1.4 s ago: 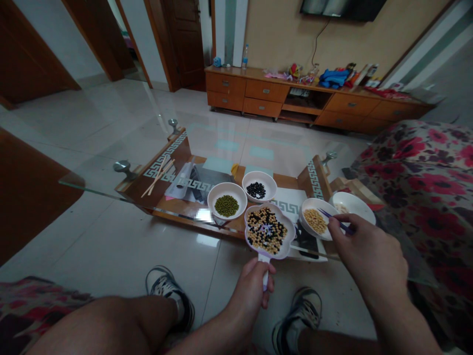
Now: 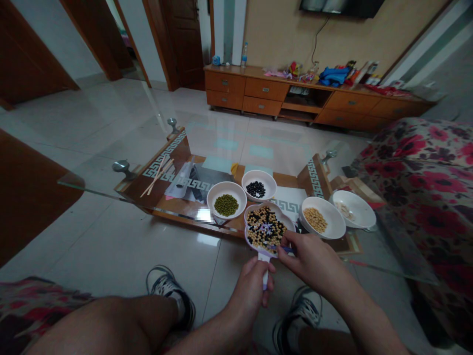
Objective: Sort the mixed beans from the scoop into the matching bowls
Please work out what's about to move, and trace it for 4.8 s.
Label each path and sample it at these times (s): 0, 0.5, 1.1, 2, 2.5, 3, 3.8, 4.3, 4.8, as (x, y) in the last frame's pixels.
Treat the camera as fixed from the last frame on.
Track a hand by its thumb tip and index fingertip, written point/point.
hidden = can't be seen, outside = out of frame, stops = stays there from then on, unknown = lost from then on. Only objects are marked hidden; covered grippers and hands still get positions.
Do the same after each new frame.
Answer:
purple tweezers: (282, 248) (280, 249) (279, 249) (279, 248) (281, 240) (265, 221) (276, 237) (277, 247) (277, 248)
right hand: (281, 248)/(284, 251) (278, 248)/(282, 251) (276, 248)/(278, 250) (276, 248)/(278, 252) (276, 241)/(278, 245) (255, 215)/(254, 219) (270, 234)/(272, 236) (274, 246)/(276, 248) (274, 246)/(276, 249)

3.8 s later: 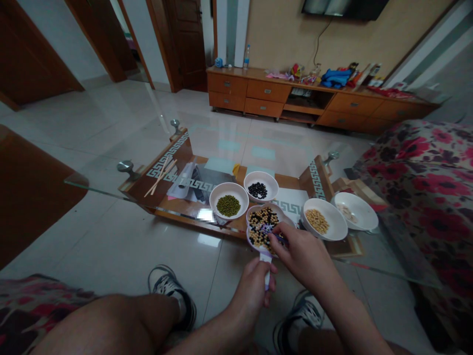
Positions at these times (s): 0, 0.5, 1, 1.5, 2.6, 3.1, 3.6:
purple tweezers: (278, 238) (279, 248) (279, 249) (279, 248) (279, 249) (278, 248) (270, 223)
right hand: (272, 235)/(274, 237) (276, 247)/(278, 249) (275, 247)/(277, 250) (274, 248)/(277, 250) (275, 249)/(278, 252) (274, 249)/(276, 253) (260, 217)/(260, 220)

